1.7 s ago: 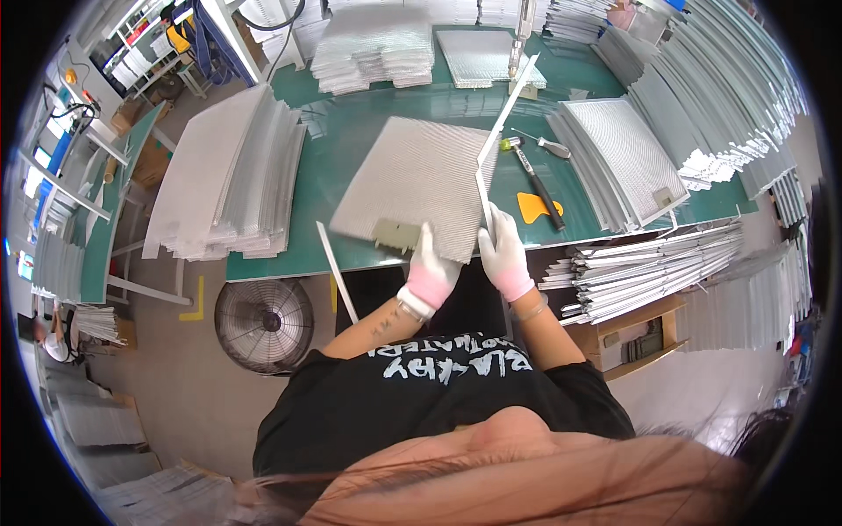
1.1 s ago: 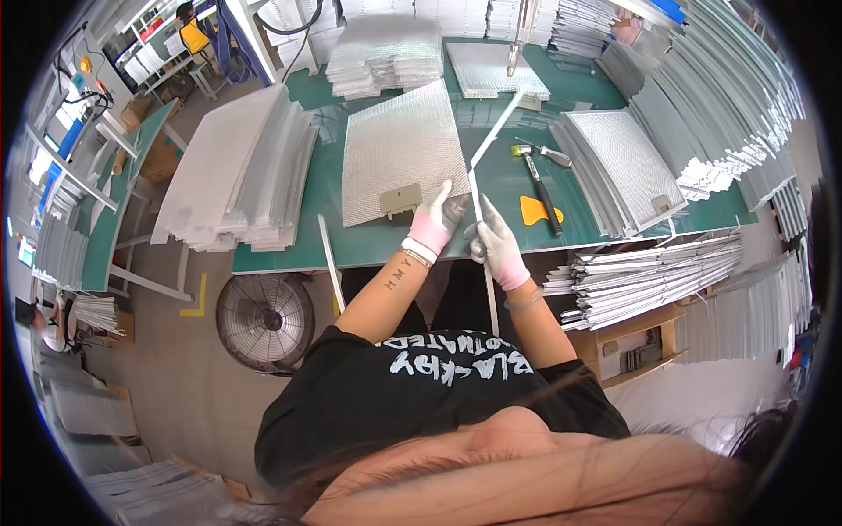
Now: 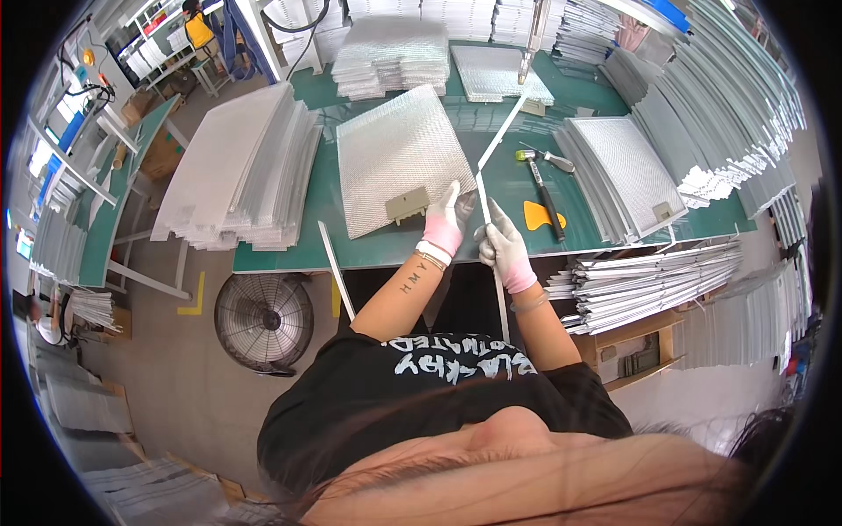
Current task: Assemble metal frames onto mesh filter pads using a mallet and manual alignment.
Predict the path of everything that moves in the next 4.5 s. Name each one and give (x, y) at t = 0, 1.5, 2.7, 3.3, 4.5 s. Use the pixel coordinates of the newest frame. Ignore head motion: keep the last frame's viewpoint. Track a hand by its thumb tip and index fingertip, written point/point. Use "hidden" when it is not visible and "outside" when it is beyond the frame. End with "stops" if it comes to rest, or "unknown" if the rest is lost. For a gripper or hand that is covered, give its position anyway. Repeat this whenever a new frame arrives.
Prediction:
silver mesh filter pad with latch: (401, 160) (390, 170) (397, 159) (389, 161) (421, 135)
bent metal frame strip: (489, 226) (482, 216) (478, 230) (470, 232) (518, 238)
left hand: (456, 184)/(458, 180) (443, 199)/(448, 197) (461, 188)/(472, 190) (443, 192)/(450, 191) (368, 223)/(342, 183)
right hand: (489, 225)/(489, 201) (466, 199)/(472, 185) (475, 236)/(478, 209) (468, 237)/(469, 209) (502, 193)/(503, 188)

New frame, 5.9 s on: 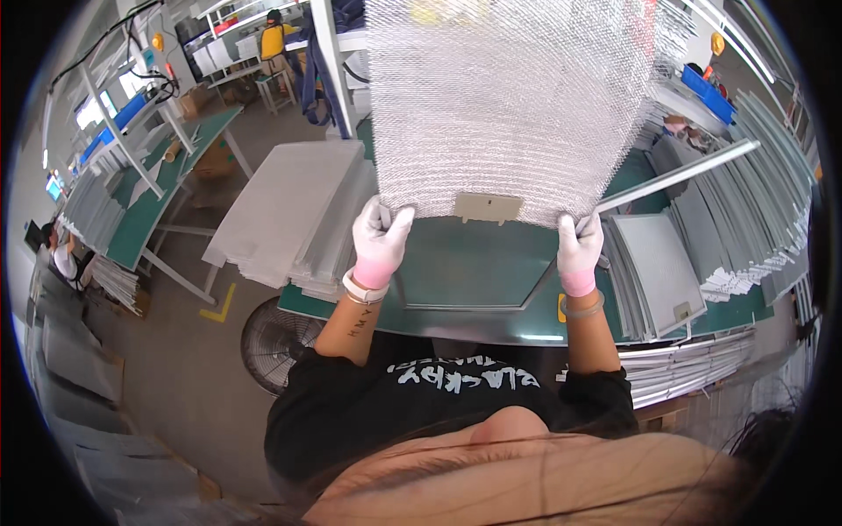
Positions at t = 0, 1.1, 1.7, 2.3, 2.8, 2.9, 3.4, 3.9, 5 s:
silver mesh filter pad with latch: (500, 99) (488, 155) (487, 183) (489, 191) (480, 192) (480, 197) (484, 199) (482, 200) (482, 213)
bent metal frame strip: (558, 256) (557, 273) (558, 278) (563, 274) (555, 269) stops
left hand: (411, 208)/(393, 221) (398, 215)/(392, 193) (397, 243)/(390, 219) (383, 224)/(380, 205) (391, 233)/(385, 208) (392, 240)/(385, 215) (390, 226)/(385, 205) (388, 220)/(380, 194) (393, 221)/(387, 196)
right hand: (564, 212)/(569, 215) (574, 228)/(576, 239) (569, 253)/(572, 231) (580, 247)/(581, 232) (574, 236)/(576, 219) (574, 236)/(574, 219) (573, 247)/(572, 242) (578, 227)/(578, 216) (577, 239)/(578, 227)

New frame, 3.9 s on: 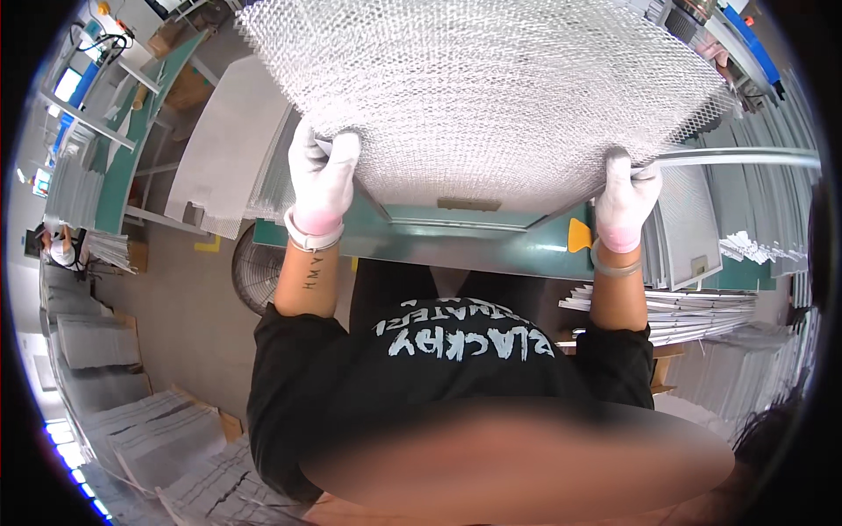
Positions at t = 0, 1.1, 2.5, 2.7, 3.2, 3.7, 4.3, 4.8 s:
silver mesh filter pad with latch: (480, 105) (480, 123) (478, 161) (466, 171) (478, 296) (487, 176) (472, 219) (464, 300)
bent metal frame strip: (581, 204) (584, 206) (585, 188) (579, 196) (573, 252) (590, 179) (575, 217) (560, 266)
left hand: (352, 136)/(339, 104) (359, 138)/(349, 106) (385, 185)/(366, 144) (358, 150)/(363, 134) (433, 272)/(466, 236) (336, 200)/(360, 165) (385, 230)/(402, 213) (389, 230)/(402, 228)
right hand: (607, 152)/(607, 138) (604, 168)/(606, 153) (570, 200)/(590, 163) (608, 166)/(605, 141) (603, 303)/(595, 297) (598, 160)/(592, 147) (605, 226)/(595, 214) (579, 345)/(582, 324)

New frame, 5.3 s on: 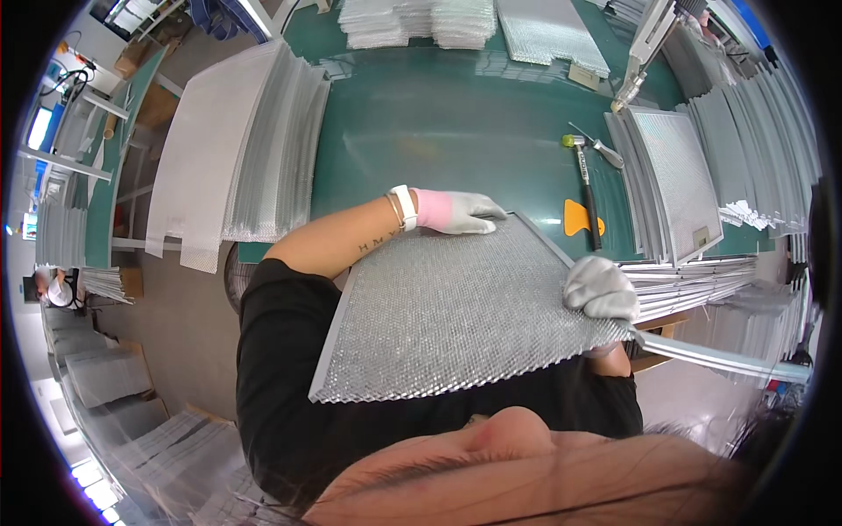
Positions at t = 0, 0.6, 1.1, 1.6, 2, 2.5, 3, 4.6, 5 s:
silver mesh filter pad with latch: (454, 302) (460, 159) (452, 163) (460, 157) (459, 150) (455, 149) (457, 153) (426, 175) (400, 184)
bent metal frame strip: (559, 258) (573, 182) (567, 190) (575, 183) (576, 178) (572, 176) (572, 180) (565, 191) (545, 211)
left hand: (496, 230)/(507, 216) (328, 153)/(316, 131) (321, 173)/(311, 147) (324, 139)/(322, 118) (324, 132)/(320, 113) (322, 129)/(322, 111) (323, 132)/(322, 114) (363, 156)/(360, 134) (336, 129)/(276, 112)
right hand: (596, 336)/(592, 315) (584, 128)/(585, 114) (576, 148)/(580, 137) (592, 140)/(609, 124) (589, 144)/(599, 113) (570, 123)/(596, 99) (587, 128)/(592, 117) (487, 145)/(449, 122) (461, 129)/(378, 102)

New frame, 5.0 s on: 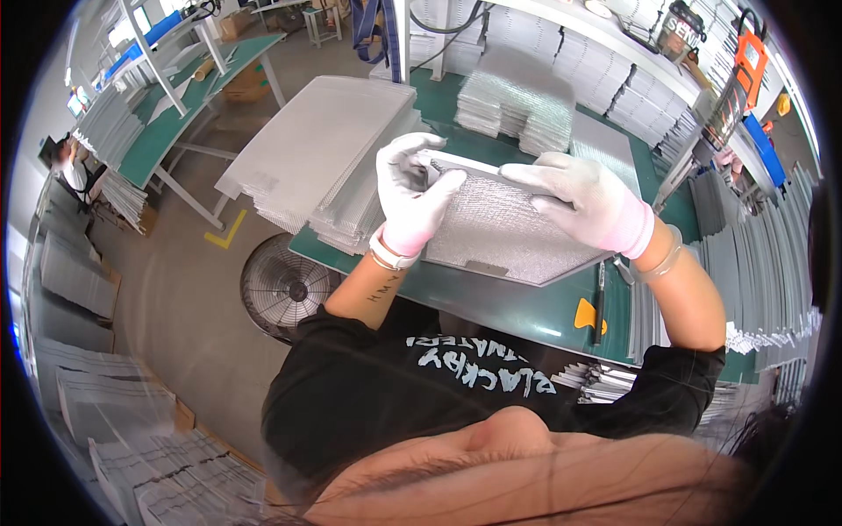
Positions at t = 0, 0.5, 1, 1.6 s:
silver mesh filter pad with latch: (497, 226) (493, 214) (488, 215) (512, 211)
bent metal frame strip: (585, 266) (582, 259) (580, 259) (593, 242)
left hand: (462, 174)/(428, 142) (442, 158)/(431, 138) (443, 163)/(430, 134) (424, 149)/(414, 121)
right hand: (547, 203)/(510, 167) (538, 185)/(497, 148) (537, 190)/(497, 155) (637, 228)/(641, 203)

